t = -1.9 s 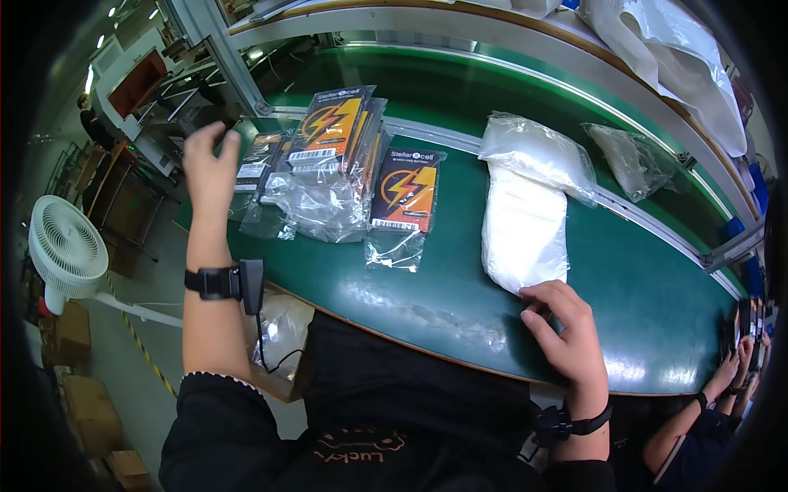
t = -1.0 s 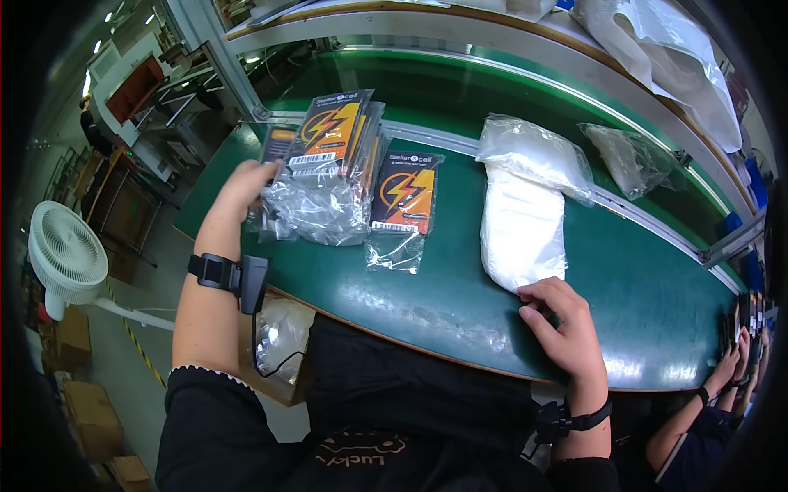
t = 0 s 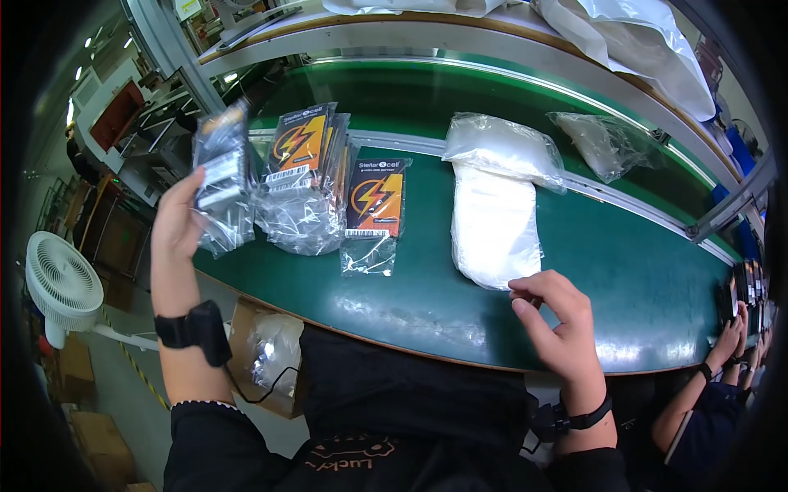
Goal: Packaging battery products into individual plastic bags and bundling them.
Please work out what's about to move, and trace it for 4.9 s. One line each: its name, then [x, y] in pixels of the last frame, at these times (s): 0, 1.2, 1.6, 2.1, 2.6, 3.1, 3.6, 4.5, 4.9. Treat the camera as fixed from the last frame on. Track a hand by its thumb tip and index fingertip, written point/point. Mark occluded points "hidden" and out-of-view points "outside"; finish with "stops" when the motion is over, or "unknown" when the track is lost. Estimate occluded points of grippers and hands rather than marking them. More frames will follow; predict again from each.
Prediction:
small stack of bagged battery packs: [224, 180] [384, 202] [371, 204] [317, 220] [318, 219] [314, 212] stops
large stack of bagged battery packs: [303, 178] [310, 179] [306, 180] [255, 202] [261, 208] [259, 207] [248, 193] stops
left hand: [201, 169]/[218, 167] [288, 139]/[308, 153] [294, 143]/[314, 150] [248, 166]/[264, 172] [295, 174]/[256, 131] [286, 186]/[251, 132] [451, 221]/[454, 183] [386, 232]/[358, 198] [382, 230]/[353, 197]
right hand: [517, 305]/[513, 287] [391, 168]/[414, 177] [387, 201]/[386, 183] [333, 223]/[344, 199] [332, 225]/[360, 193] [355, 235]/[373, 207] [590, 175]/[578, 173] [581, 198]/[573, 196] [582, 198]/[573, 195]

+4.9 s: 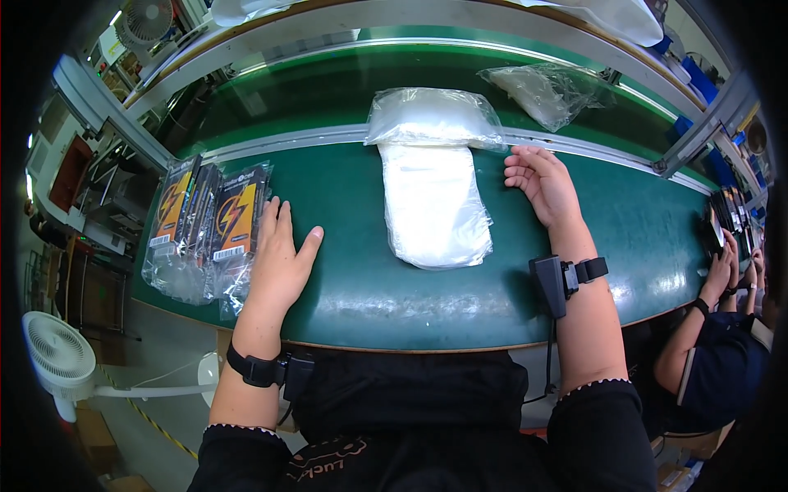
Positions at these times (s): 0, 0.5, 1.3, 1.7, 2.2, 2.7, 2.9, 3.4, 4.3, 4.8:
wrapped bundle of clear plastic bags: [433, 119] [433, 119] [431, 118] [419, 111] [425, 112] [426, 116] [426, 118] [423, 115] [423, 119] [428, 119]
left hand: [316, 232]/[282, 205] [390, 191]/[346, 158] [373, 142]/[371, 134] [367, 141]/[372, 132] [372, 144]/[375, 135] [372, 148]/[369, 141] [361, 146]/[359, 144] [397, 160]/[399, 133] [415, 164]/[408, 131] [404, 158]/[396, 131]
right hand: [524, 151]/[514, 149] [510, 141]/[504, 144] [481, 132]/[480, 129] [471, 119]/[468, 112] [479, 125]/[472, 115] [485, 129]/[480, 123] [497, 131]/[492, 128] [463, 148]/[455, 120] [467, 149]/[455, 134] [469, 144]/[464, 129]

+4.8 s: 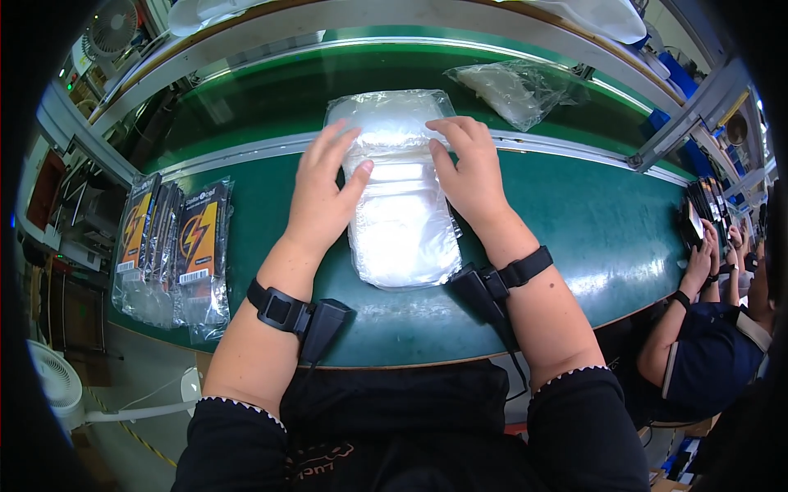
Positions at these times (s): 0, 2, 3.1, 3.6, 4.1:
left hand: [367, 166]/[358, 138] [379, 204]/[382, 183] [400, 252]/[395, 187] unknown
right hand: [436, 148]/[431, 132] [405, 194]/[399, 177] [405, 220]/[404, 180] [395, 264]/[410, 203] [395, 261]/[410, 201]

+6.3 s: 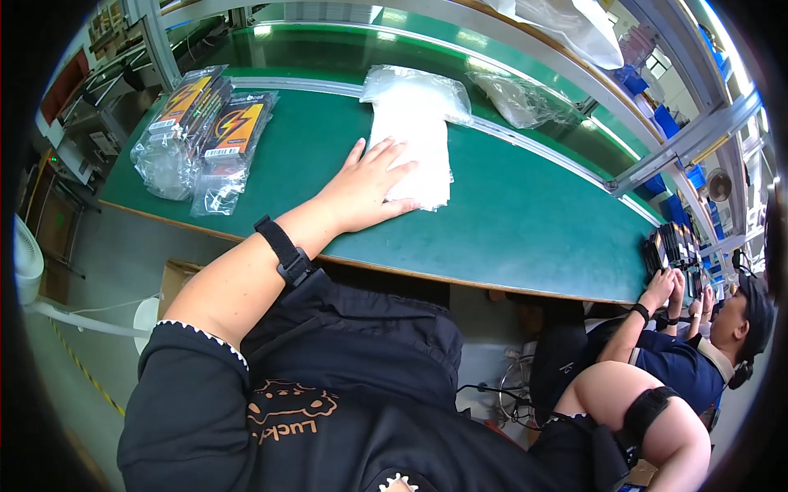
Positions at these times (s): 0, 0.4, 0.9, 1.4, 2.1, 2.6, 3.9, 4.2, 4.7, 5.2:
left hand: [412, 205]/[415, 164] [403, 203]/[402, 163] [397, 208]/[399, 169] [402, 212]/[407, 170] [397, 216]/[408, 172] [381, 146]/[381, 145] [368, 197]/[361, 187] [380, 165]/[377, 166] [379, 162]/[384, 161] [384, 163]/[385, 159]

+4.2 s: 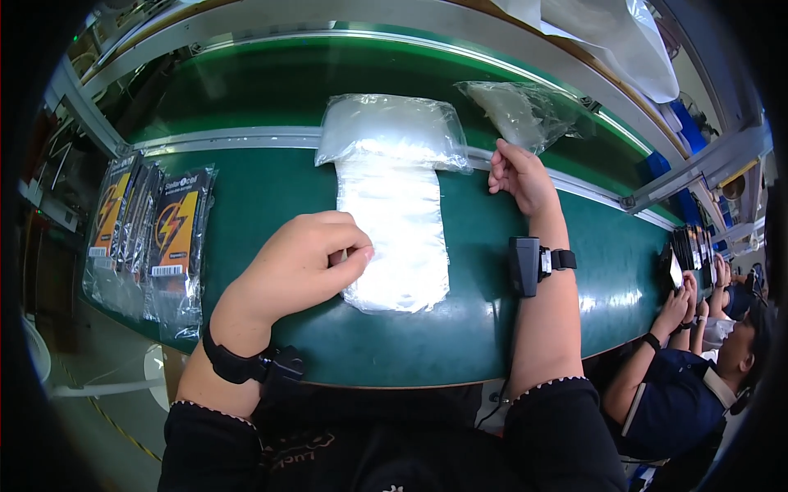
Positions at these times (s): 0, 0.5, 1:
left hand: [368, 262]/[365, 259] [367, 250]/[374, 248] [374, 249]/[375, 243]

